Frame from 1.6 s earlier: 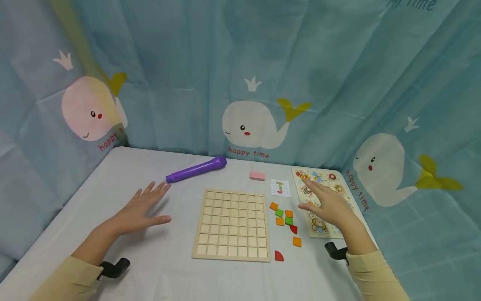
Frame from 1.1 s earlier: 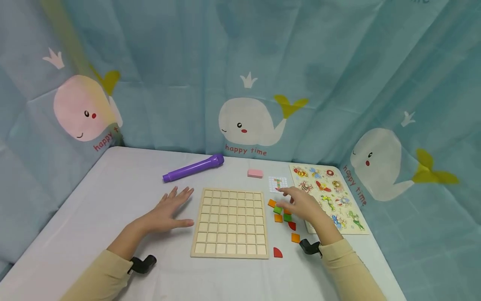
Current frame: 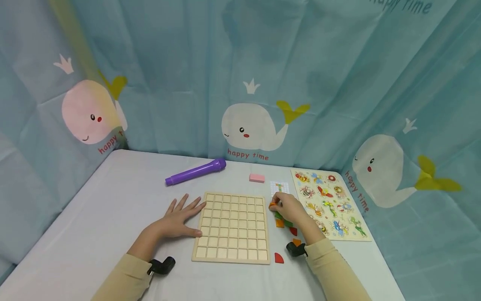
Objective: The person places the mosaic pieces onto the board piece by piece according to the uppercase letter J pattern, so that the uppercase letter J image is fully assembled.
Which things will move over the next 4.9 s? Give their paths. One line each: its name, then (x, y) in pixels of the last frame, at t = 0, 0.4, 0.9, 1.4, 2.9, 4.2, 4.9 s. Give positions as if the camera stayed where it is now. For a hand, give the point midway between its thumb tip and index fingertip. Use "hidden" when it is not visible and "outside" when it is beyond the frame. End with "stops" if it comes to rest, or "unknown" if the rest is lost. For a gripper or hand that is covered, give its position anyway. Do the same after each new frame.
orange square tile: (273, 206) (263, 200) (252, 198) (242, 196) (226, 205) stops
right hand: (267, 209) (257, 204) (248, 200) (237, 197) (221, 206) (251, 201) (274, 206)

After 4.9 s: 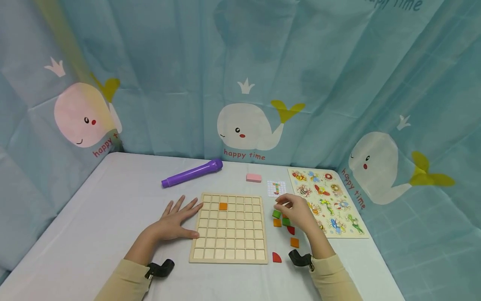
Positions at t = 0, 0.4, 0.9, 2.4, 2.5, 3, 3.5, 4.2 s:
orange square tile: (286, 215) (286, 215) (286, 215) (259, 201) (258, 200) (246, 204) (241, 204) (240, 207)
right hand: (271, 206) (279, 209) (279, 216) (257, 203) (254, 202) (242, 204) (237, 205) (237, 205)

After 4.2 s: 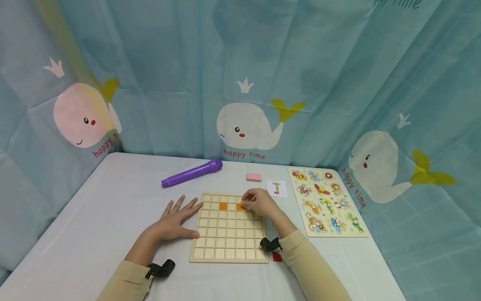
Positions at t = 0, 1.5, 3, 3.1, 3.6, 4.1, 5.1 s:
green square tile: (276, 214) (276, 214) (266, 207) (264, 206) (255, 204) (241, 202) (231, 206)
right hand: (237, 204) (273, 210) (264, 209) (261, 208) (251, 205) (238, 202) (227, 206)

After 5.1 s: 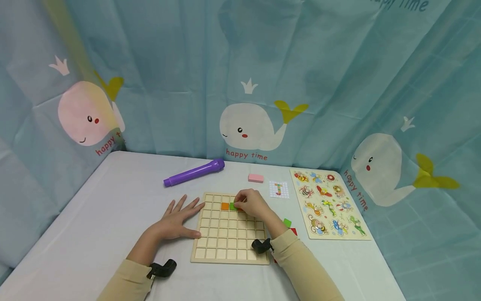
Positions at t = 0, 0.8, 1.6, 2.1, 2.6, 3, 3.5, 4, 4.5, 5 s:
orange square tile: (278, 224) (278, 224) (278, 224) (278, 224) (278, 224) (278, 222) (272, 216) (259, 213) (248, 213) (239, 214)
right hand: (229, 206) (234, 206) (255, 211) (268, 217) (274, 224) (274, 226) (269, 218) (255, 213) (244, 212) (236, 213)

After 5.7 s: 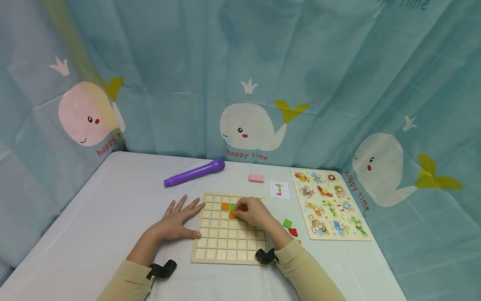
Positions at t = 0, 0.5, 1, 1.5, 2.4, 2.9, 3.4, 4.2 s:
green square tile: (287, 223) (287, 223) (287, 223) (287, 223) (287, 223) (287, 223) (288, 222) (270, 216)
right hand: (229, 215) (230, 215) (237, 212) (250, 211) (272, 214) (280, 220) (281, 224) (266, 220)

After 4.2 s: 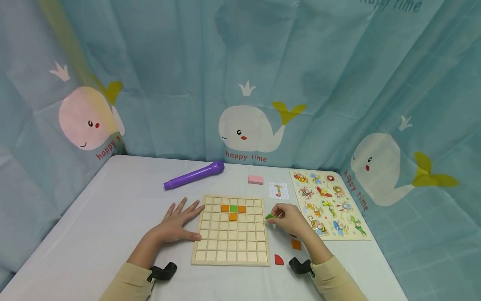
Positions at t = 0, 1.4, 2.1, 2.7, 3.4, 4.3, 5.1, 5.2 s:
green square tile: (269, 217) (233, 224) stops
orange square tile: (296, 245) (296, 245) (296, 245) (296, 245) (296, 245) (293, 238) (259, 222) (256, 222)
right hand: (265, 221) (228, 224) (239, 220) (265, 222) (284, 232) (288, 243) (256, 225) (252, 225)

